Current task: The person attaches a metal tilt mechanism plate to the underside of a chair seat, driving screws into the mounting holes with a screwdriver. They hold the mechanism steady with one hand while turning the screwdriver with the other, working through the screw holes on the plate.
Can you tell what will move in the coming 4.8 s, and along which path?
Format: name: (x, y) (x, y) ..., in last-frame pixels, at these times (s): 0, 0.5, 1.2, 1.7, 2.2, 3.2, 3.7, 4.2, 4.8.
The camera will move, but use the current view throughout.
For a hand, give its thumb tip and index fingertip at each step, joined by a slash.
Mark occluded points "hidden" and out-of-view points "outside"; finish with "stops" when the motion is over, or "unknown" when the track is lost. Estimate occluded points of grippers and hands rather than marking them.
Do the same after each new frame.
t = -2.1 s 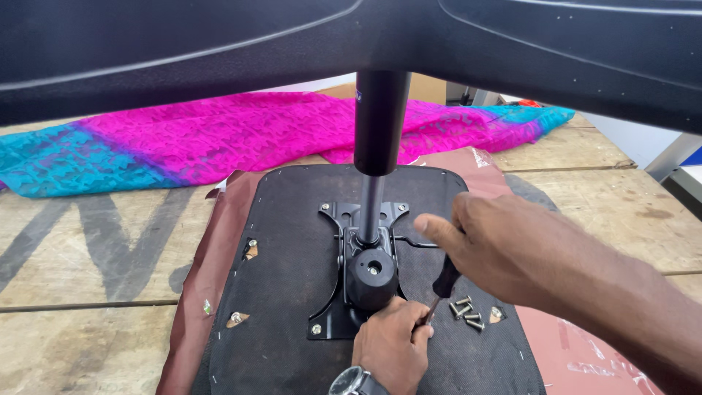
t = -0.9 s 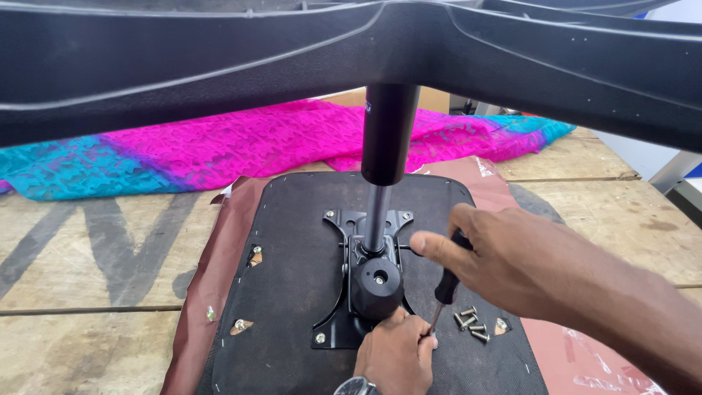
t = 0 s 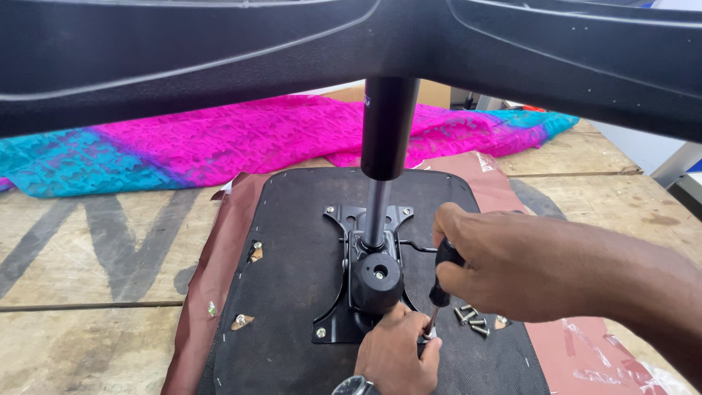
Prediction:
black-handled screwdriver: (442, 290) (451, 290) (440, 280) (448, 299) (449, 301) (445, 304) (445, 296) (445, 290) (447, 290)
right hand: (451, 269)/(465, 254) (455, 251)/(489, 262) (429, 228)/(478, 258) (456, 283)/(444, 286) (457, 274)/(494, 278) (435, 294)/(445, 275) (418, 240)/(458, 255) (422, 241)/(473, 270) (438, 257)/(475, 269)

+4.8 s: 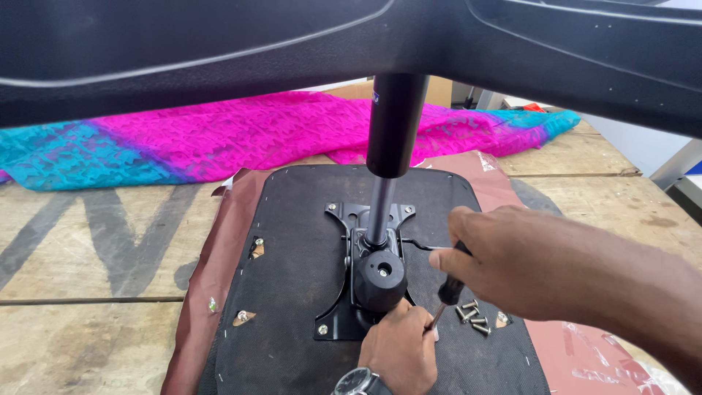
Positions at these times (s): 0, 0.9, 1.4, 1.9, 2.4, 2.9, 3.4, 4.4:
right hand: (444, 254)/(481, 267) (444, 247)/(492, 260) (463, 270)/(479, 269) (431, 241)/(482, 263) (468, 278)/(455, 258) (433, 231)/(524, 285) (471, 281)/(457, 261) (440, 276)/(431, 254)

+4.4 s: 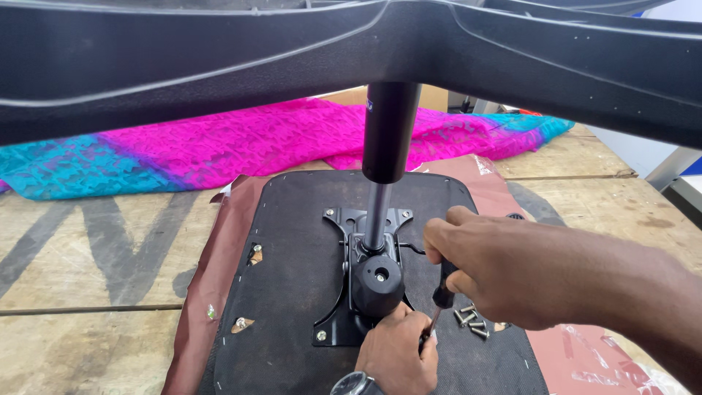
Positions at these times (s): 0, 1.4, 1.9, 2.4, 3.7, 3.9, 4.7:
black-handled screwdriver: (444, 292) (446, 296) (447, 291) (440, 294) (448, 284) (453, 280) (448, 287)
right hand: (436, 281)/(427, 258) (438, 273)/(461, 270) (460, 285)/(446, 267) (436, 267)/(450, 267) (434, 252)/(468, 259) (430, 235)/(486, 262) (427, 238)/(485, 270)

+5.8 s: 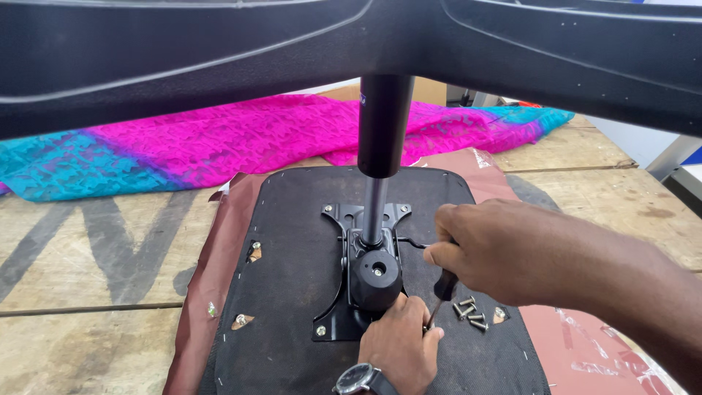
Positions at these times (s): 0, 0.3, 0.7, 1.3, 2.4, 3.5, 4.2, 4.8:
right hand: (432, 255)/(462, 260) (465, 286)/(445, 270) (432, 232)/(483, 260) (445, 258)/(446, 249) (429, 248)/(470, 258) (448, 250)/(464, 246) (428, 247)/(492, 271) (425, 248)/(477, 249)

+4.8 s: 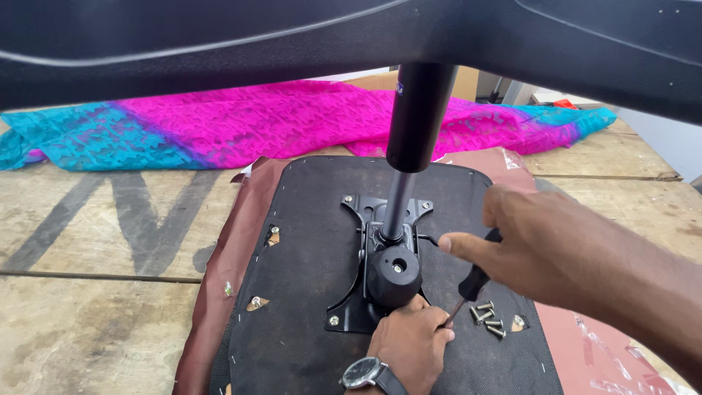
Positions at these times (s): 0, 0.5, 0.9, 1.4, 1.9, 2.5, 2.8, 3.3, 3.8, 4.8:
black-handled screwdriver: (473, 283) (463, 284) (481, 288) (455, 282) (467, 286) (480, 284) (473, 284) (475, 282) (469, 286) (478, 283)
left hand: (449, 332)/(442, 322) (449, 340)/(438, 325) (450, 335)/(435, 325) (446, 336)/(440, 324) (450, 337)/(432, 326) (455, 334)/(440, 328) (454, 345)/(443, 327) (456, 339)/(437, 327) (458, 344)/(447, 333) (456, 337)/(438, 331)
right hand: (448, 245)/(502, 249) (471, 261)/(483, 259) (471, 226)/(525, 246) (470, 276)/(448, 260) (456, 243)/(506, 264) (473, 231)/(531, 264) (491, 282)/(514, 288) (460, 246)/(507, 261) (484, 277)/(467, 267) (482, 260)/(500, 268)

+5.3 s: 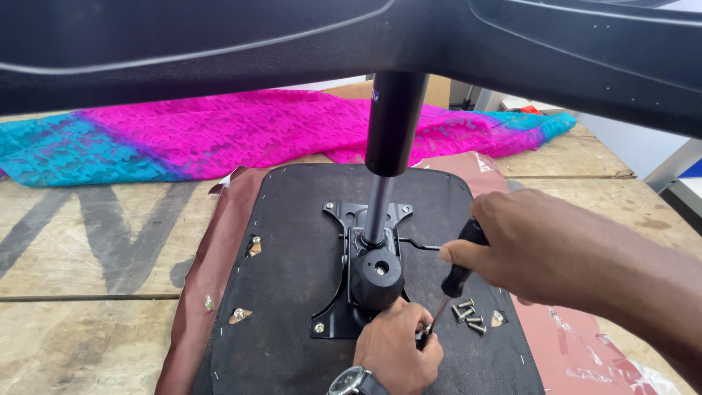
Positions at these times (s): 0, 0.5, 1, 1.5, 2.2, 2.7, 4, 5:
black-handled screwdriver: (456, 279) (453, 284) (460, 286) (465, 285) (472, 294) (478, 295) (464, 287) (481, 309)
right hand: (449, 253)/(505, 262) (483, 276)/(459, 254) (461, 249)/(542, 305) (500, 284)/(492, 262) (511, 294)/(494, 264) (485, 255)/(553, 314) (497, 275)/(496, 255) (512, 321)/(501, 293)

